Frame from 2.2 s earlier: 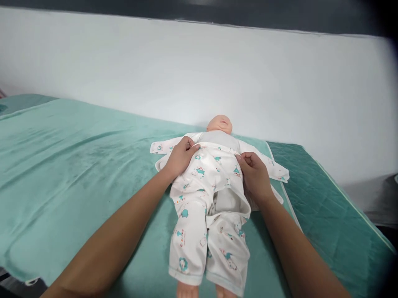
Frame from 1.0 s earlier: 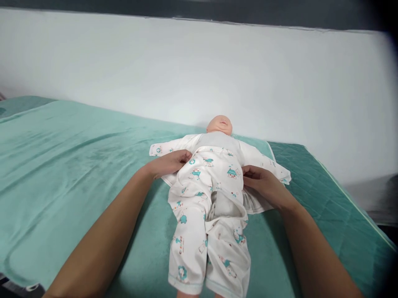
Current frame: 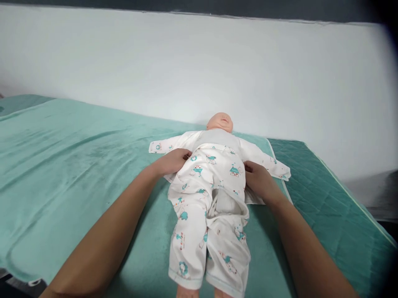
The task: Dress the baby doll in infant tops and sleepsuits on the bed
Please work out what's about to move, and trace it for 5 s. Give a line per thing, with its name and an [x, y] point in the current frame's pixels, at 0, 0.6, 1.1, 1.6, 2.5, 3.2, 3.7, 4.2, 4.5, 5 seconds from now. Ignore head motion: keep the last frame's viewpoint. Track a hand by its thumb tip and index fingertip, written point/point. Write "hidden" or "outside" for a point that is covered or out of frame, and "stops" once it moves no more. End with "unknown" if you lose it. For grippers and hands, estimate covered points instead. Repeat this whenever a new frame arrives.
white printed baby pants: [210, 207] [215, 206] [216, 206] [212, 207] [216, 205] [212, 200] [218, 202] [219, 202] [215, 200] [214, 201]
left hand: [192, 165]/[193, 164] [197, 162]/[199, 157] [195, 161]/[201, 154] [195, 168]/[200, 160] [202, 166]/[206, 161] [205, 167]/[208, 153] [205, 164]/[207, 156] [202, 164]/[207, 156] [203, 159]/[206, 155] [200, 161]/[204, 150]
right hand: [238, 172]/[238, 172] [238, 169]/[234, 162] [241, 167]/[235, 160] [239, 168]/[233, 164] [234, 175]/[232, 161] [231, 173]/[231, 157] [231, 172]/[225, 164] [232, 168]/[231, 168] [232, 166]/[228, 164] [233, 167]/[230, 163]

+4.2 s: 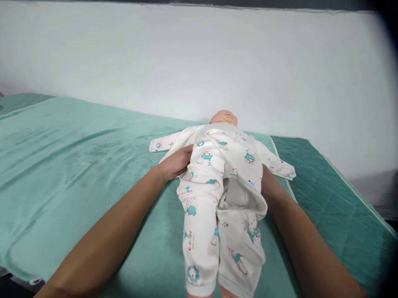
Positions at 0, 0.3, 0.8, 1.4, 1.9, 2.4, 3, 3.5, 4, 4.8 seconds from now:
white printed baby pants: [222, 200] [218, 198] [217, 199] [217, 201] [214, 202] [215, 202] [215, 202] [215, 202] [215, 206] [213, 207]
left hand: [204, 162]/[209, 153] [205, 156]/[207, 152] [201, 159]/[206, 148] [196, 160]/[202, 146] [196, 152]/[202, 149] [196, 149]/[199, 140] [196, 145]/[199, 140] [201, 140]/[206, 138] [208, 146]/[211, 143] [216, 142]/[212, 142]
right hand: [235, 165]/[234, 165] [235, 163]/[231, 161] [236, 165]/[233, 161] [240, 166]/[240, 162] [240, 165]/[236, 160] [239, 166]/[238, 164] [239, 165]/[240, 164] [245, 154]/[245, 151] [243, 156]/[241, 151] [241, 155]/[238, 151]

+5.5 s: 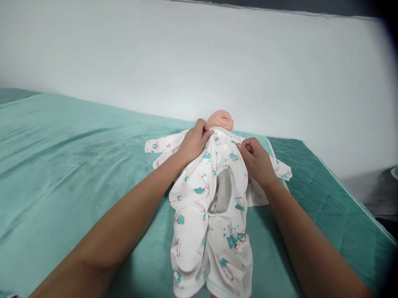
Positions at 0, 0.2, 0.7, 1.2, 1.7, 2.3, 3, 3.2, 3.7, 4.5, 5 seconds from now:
white printed baby pants: [210, 203] [210, 199] [210, 200] [210, 199] [210, 196] [209, 194] [204, 193] [205, 194] [204, 195] [203, 201] [214, 208]
left hand: [212, 131]/[208, 131] [207, 129]/[203, 132] [207, 131]/[207, 132] [205, 134]/[201, 137] [203, 133]/[204, 133] [197, 136]/[204, 134] [178, 168]/[173, 175] [176, 169]/[173, 175] [177, 169]/[175, 168] [173, 204]/[172, 211] outside/[192, 292]
right hand: [238, 144]/[241, 150] [236, 138]/[238, 143] [240, 140]/[238, 144] [238, 142]/[237, 146] [238, 138]/[238, 142] [246, 148]/[238, 141] unknown

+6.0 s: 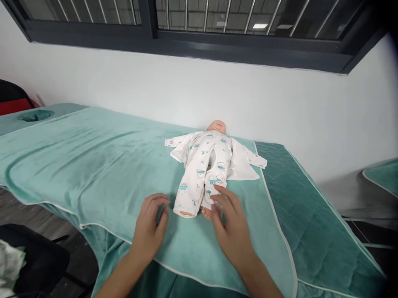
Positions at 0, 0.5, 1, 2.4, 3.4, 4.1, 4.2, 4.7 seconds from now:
left hand: [167, 209]/[171, 204] [201, 208]/[207, 207] [199, 214]/[203, 215] [183, 167]/[183, 171] [200, 138]/[203, 138] [195, 139]/[197, 140] stops
right hand: [217, 208]/[211, 202] [219, 218]/[217, 209] [228, 226]/[219, 217] [228, 175]/[225, 170] [221, 135]/[217, 132] [219, 135]/[217, 132] [219, 135]/[216, 131] [226, 135]/[224, 133]

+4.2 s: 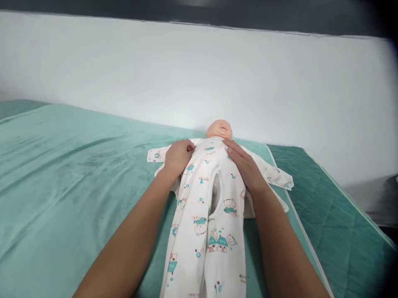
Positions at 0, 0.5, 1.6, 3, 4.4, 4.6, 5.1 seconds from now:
white printed baby pants: [208, 213] [207, 217] [220, 221] [219, 241] stops
white printed baby top: [261, 166] [261, 166] [261, 166] [260, 181] [224, 174] [216, 170] [216, 167]
left hand: [191, 151]/[194, 151] [190, 153]/[193, 153] [193, 213]/[201, 208] [177, 216]/[184, 210] [162, 189]/[161, 184] [161, 177]/[158, 178] [240, 196]/[235, 202]
right hand: [229, 149]/[223, 141] [239, 149]/[234, 143] [244, 228]/[235, 221] [263, 235]/[254, 228] [249, 177]/[245, 179] [236, 149]/[234, 149] [234, 149]/[226, 145]

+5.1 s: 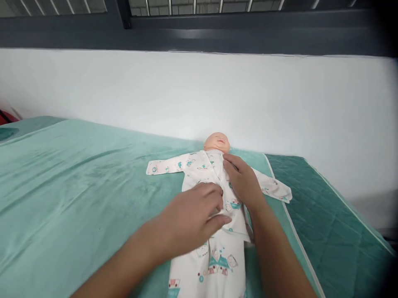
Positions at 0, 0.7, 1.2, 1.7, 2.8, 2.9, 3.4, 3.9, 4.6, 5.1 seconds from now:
white printed baby top: [213, 178] [215, 190] stops
left hand: [227, 210]/[223, 215] [215, 151]/[217, 154] [214, 150]/[216, 151] [218, 150]/[217, 153] [219, 154]/[220, 153] [219, 155]/[220, 153] [216, 157]/[220, 150] [215, 155]/[218, 156] stops

